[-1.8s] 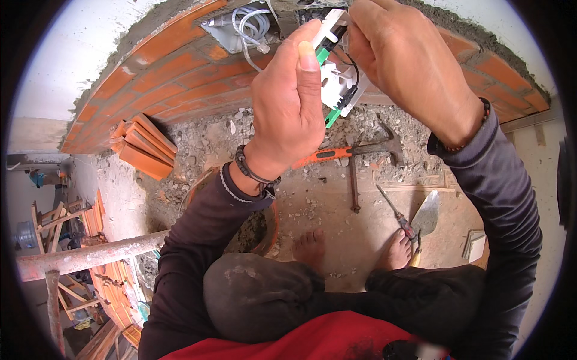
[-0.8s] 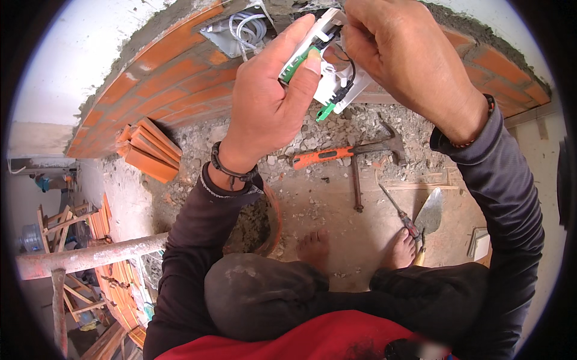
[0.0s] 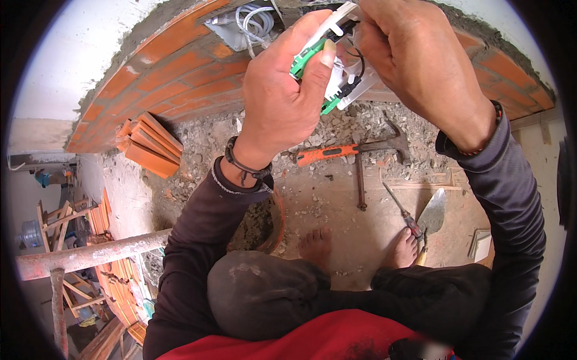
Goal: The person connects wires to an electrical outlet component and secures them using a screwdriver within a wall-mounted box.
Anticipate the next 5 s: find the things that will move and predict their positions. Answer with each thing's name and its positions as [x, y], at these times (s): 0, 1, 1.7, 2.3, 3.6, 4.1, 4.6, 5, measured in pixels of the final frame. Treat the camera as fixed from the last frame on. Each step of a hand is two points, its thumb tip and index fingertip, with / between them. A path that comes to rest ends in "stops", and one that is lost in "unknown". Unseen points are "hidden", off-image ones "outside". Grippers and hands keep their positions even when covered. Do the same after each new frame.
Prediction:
white outlet plate with green connectors: [339, 59] [340, 72] [339, 65] [335, 58] [367, 62] [367, 62] [368, 61] [384, 74]
screwdriver with red and black handle: [405, 213] [405, 213] [405, 213] [401, 209] [396, 156] [395, 155] [390, 154] [392, 148]
left hand: [326, 45]/[320, 17] [347, 78]/[340, 33] [296, 39]/[323, 25] [279, 47]/[307, 25] [371, 101]/[312, 12] [368, 100]/[316, 14] [374, 95]/[315, 11] [381, 118]/[350, 25]
right hand: [365, 38]/[376, 34] [349, 44]/[349, 37] [376, 46]/[369, 39] [404, 219]/[409, 208] [409, 169]/[383, 117] [406, 169]/[379, 121] [401, 165]/[377, 118] [401, 156]/[380, 108]

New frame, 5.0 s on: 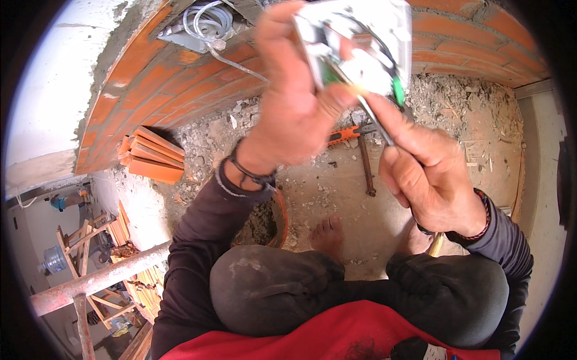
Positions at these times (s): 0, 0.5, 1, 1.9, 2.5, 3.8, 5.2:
white outlet plate with green connectors: [356, 49] [307, 26] [303, 22] [339, 15] [340, 5] [328, 7] [336, 36]
screwdriver with red and black handle: [386, 137] [397, 146] [413, 175] [434, 221] stops
left hand: [364, 104]/outside [261, 42]/outside [264, 5]/outside [300, 40]/outside [301, 41]/outside [292, 4]/outside [285, 15]/outside
right hand: [396, 148]/[363, 91] [404, 168]/[382, 128] [418, 184]/[418, 176] [355, 67]/[361, 47] [332, 53]/[344, 53] [334, 29]/[339, 31] [345, 63]/[339, 60]

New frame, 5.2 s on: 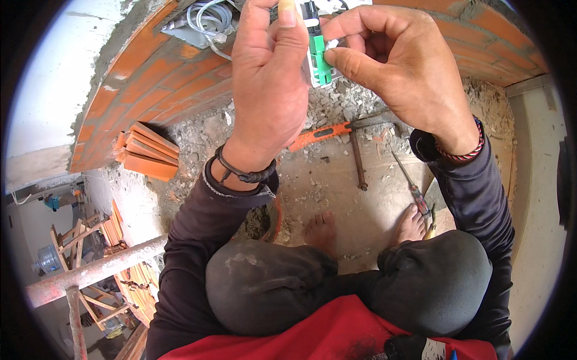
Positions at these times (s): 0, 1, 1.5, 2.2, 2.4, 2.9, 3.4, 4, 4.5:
white outlet plate with green connectors: [328, 31] [321, 31] [309, 27] [317, 32] [313, 31] [327, 31] [320, 27] [321, 20] [324, 13]
left hand: [283, 11]/outside [275, 14]/outside [271, 20]/outside [260, 8]/outside [259, 25]/outside [279, 30]/outside [257, 13]/outside [285, 37]/outside [306, 45]/outside
right hand: [336, 54]/[330, 51] [334, 46]/[336, 44] [321, 71]/[321, 43] [314, 85]/[315, 57] [316, 85]/[319, 60] [329, 69]/[335, 61] [318, 89]/[324, 51] [329, 56]/[330, 34] [321, 41]/[329, 44]

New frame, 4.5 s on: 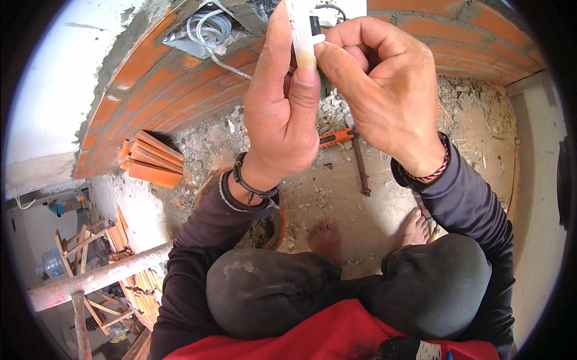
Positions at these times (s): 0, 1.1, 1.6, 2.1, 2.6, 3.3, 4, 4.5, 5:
white outlet plate with green connectors: [321, 23] [310, 21] [310, 39] [311, 24] [317, 12] [316, 30] [304, 19] [314, 11] [312, 29]
left hand: [304, 57]/[277, 8] [289, 52]/[256, 2] [287, 58]/[248, 5] [289, 57]/[257, 5] [302, 44]/outside [282, 38]/outside [278, 44]/outside [289, 39]/outside [253, 26]/outside
right hand: [319, 51]/[327, 53] [309, 47]/[315, 46] [331, 14]/[335, 16] [308, 57]/[318, 46] [323, 37]/[327, 39] outside/[354, 6] [304, 44]/[316, 43] [308, 31]/[319, 42] [424, 159]/[430, 158]

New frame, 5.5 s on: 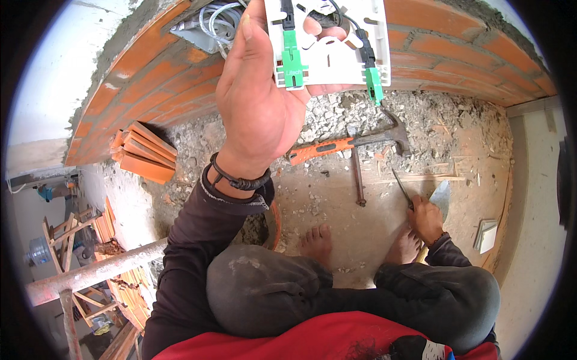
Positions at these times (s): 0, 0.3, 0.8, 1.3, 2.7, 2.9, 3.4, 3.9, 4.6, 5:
white outlet plate with green connectors: [330, 40] [335, 43] [342, 48] [334, 43] [337, 37] stops
screwdriver with red and black handle: [408, 201] [435, 184] [402, 152] [386, 147] [378, 141] [378, 141] [377, 137] stops
left hand: [242, 12]/outside [268, 32]/outside [370, 90]/outside [361, 84]/outside [358, 78]/outside [359, 94]/outside [358, 91]/outside [373, 88]/outside [364, 77]/outside [368, 90]/outside
right hand: [410, 212]/[416, 204] [433, 196]/[431, 191] [396, 168]/[376, 154] [389, 165]/[363, 164] [380, 157]/[350, 151] [379, 157]/[352, 149] [379, 155]/[350, 144] [380, 153]/[351, 142] [383, 155]/[357, 143] [384, 155]/[356, 144]

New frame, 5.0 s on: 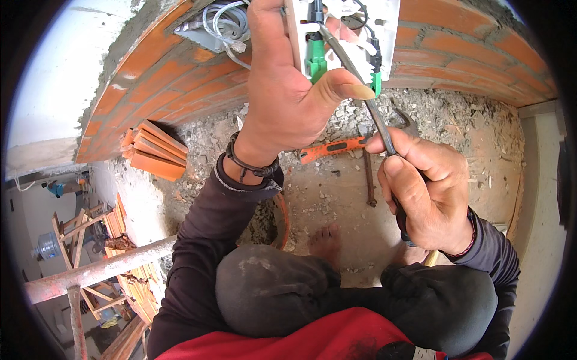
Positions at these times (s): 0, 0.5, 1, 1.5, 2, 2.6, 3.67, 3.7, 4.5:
white outlet plate with green connectors: [343, 34] [343, 40] [329, 33] [319, 35] [338, 35] [327, 30] [344, 36] stops
screwdriver with red and black handle: [386, 139] [384, 133] [391, 135] [407, 189] [403, 219] stops
left hand: [375, 92]/outside [370, 75]/outside [328, 56]/outside [229, 21]/outside [272, 14]/outside [265, 2]/outside outside stops
right hand: [393, 158]/[365, 146] [390, 152]/[364, 136] [393, 161]/[381, 156] [414, 197]/[414, 194] [411, 65]/[416, 54] [353, 0]/outside outside outside outside

